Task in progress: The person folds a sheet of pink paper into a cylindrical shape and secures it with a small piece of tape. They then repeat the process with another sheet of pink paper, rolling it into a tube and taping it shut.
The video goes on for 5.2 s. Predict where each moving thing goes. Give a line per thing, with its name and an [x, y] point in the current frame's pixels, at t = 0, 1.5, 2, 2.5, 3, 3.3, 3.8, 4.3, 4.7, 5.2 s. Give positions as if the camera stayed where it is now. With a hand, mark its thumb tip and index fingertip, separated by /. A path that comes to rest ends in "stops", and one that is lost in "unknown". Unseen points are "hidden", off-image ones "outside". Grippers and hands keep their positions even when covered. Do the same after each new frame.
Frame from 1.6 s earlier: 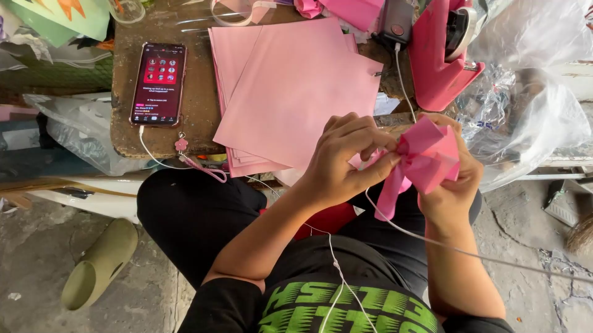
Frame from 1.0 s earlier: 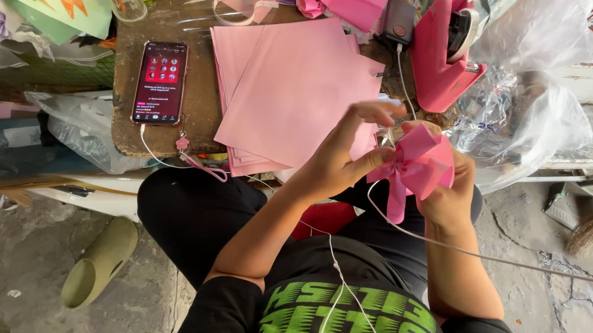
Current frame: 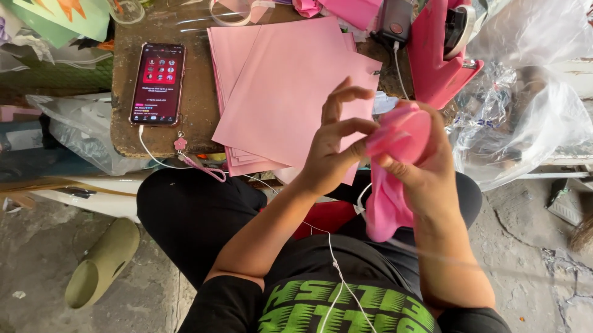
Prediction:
gathered pink paper cone with ruffled top: [395, 166] [405, 110] [414, 142] [409, 161] [414, 157] [405, 159] [387, 160] [386, 156] [385, 151] [395, 110]
left hand: [375, 139]/[380, 139] [380, 165]/[380, 123] [386, 142]/[389, 135] [385, 153]/[384, 156] [394, 152]/[399, 135] [386, 148]/[389, 141] [377, 136]/[384, 129] [375, 140]/[370, 144] [379, 141]/[374, 144] [379, 132]/[375, 133]
right hand: [386, 164]/[402, 105] [368, 160]/[389, 129] [397, 144]/[408, 144] [391, 162]/[391, 155] [400, 146]/[412, 140] [392, 152]/[414, 139] [390, 140]/[398, 146] [384, 146]/[396, 155] [383, 151]/[389, 150] [393, 144]/[386, 131]

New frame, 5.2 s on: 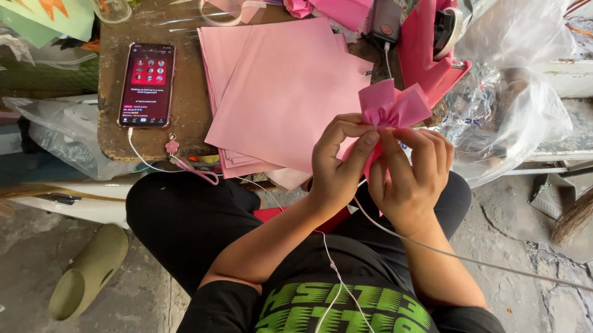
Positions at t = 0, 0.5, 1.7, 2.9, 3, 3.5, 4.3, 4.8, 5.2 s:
gathered pink paper cone with ruffled top: [391, 111] [387, 141] [328, 115] [362, 141] [365, 143] [365, 143] [322, 121] [307, 138] [342, 134]
left hand: [375, 133]/[371, 134] [370, 131]/[374, 124] [247, 79]/[253, 74] [306, 89]/[310, 87] [307, 90]/[311, 89] [307, 90]/[310, 90] [247, 75]/[253, 75] [285, 90]/[279, 73] [345, 126]/[351, 122]
right hand: [390, 144]/[382, 132] [378, 146]/[394, 138] [371, 157]/[375, 151] [409, 175]/[392, 170] [399, 153]/[380, 146] [402, 139]/[379, 131] [396, 160]/[376, 142] [445, 133]/[430, 136] [340, 136]/[369, 127]

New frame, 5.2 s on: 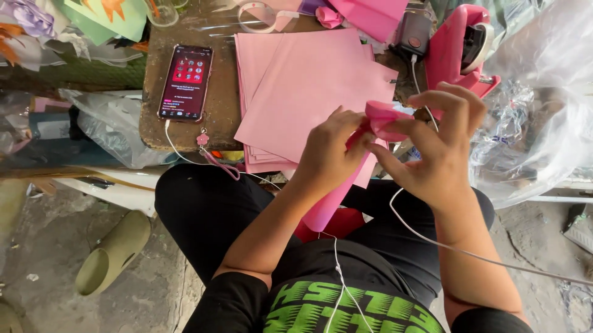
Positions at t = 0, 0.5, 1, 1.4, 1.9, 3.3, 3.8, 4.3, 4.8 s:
gathered pink paper cone with ruffled top: [366, 139] [385, 125] [387, 125] [390, 134] [349, 179] [358, 162] [338, 10] outside [368, 12]
left hand: [369, 132]/[375, 128] [365, 128]/[368, 124] [371, 128]/[372, 122] [371, 135]/[373, 134] [373, 131]/[373, 130] [377, 129]/[375, 125] outside outside outside
right hand: [364, 140]/[393, 133] [378, 130]/[391, 138] [392, 120]/[394, 116] [384, 132]/[384, 136] [448, 115]/[430, 87] [409, 124]/[401, 116] [464, 136]/[467, 135] [459, 139]/[450, 143] [423, 142]/[419, 141]

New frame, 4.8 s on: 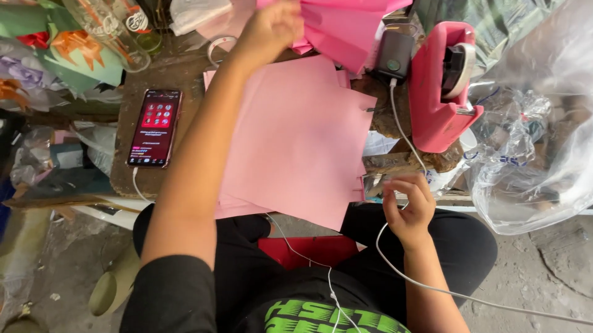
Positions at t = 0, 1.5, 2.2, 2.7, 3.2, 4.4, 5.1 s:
pink paper sheet: [295, 143] [264, 149] [272, 159] [270, 157] [265, 174] [261, 151] [265, 149]
stack of pink paper sheets: [236, 205] [194, 105] [205, 104] [212, 174] stops
left hand: [299, 34]/[302, 11] [222, 136]/[211, 135] [239, 145]/[219, 135] [208, 144]/[212, 139] [243, 165]/[244, 155] [265, 151]/[265, 123] [272, 144]/[271, 120]
right hand: [389, 184]/[384, 184] [329, 205]/[343, 210] [337, 205]/[347, 210] [352, 200]/[357, 185] [344, 180]/[337, 168] [283, 167]/[269, 139] [289, 168]/[273, 141]

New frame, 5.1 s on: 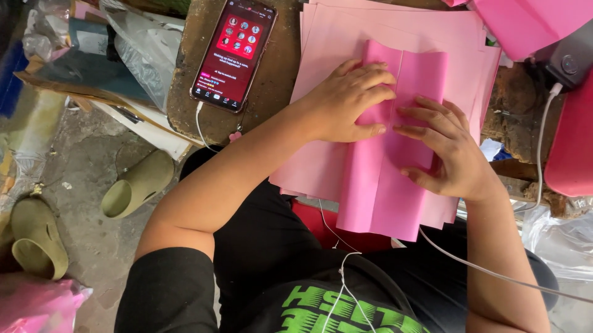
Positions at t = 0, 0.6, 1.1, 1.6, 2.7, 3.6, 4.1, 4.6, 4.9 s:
left hand: [385, 131]/[391, 96] [388, 111]/[398, 84] [388, 111]/[401, 79] [388, 110]/[401, 78] [402, 87]/[403, 73] [402, 91]/[404, 72] [400, 90]/[402, 72] [399, 96]/[405, 66] [400, 102]/[406, 62]
right hand: [400, 169]/[395, 130] [405, 168]/[397, 130] [404, 166]/[397, 131] [402, 167]/[394, 132] [406, 171]/[400, 138] outside outside [477, 128]/[499, 93] [429, 65]/[436, 52]

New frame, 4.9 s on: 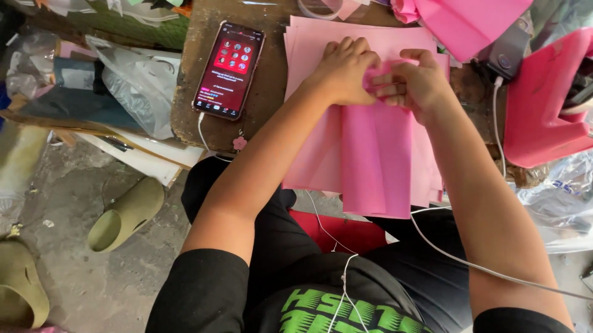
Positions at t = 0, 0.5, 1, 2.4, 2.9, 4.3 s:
pink paper sheet: [377, 139] [379, 141] [379, 140] [390, 131] [394, 135] [382, 120]
left hand: [376, 101]/[376, 68] [375, 96]/[377, 69] [374, 95]/[373, 70] [382, 77]/[380, 33] [312, 122]/[307, 117] [299, 140]/[296, 125]
right hand: [396, 67]/[399, 57] [378, 75]/[397, 59] [374, 72]/[398, 64] [406, 146]/[441, 118] [383, 176]/[395, 165] [404, 150]/[399, 95]

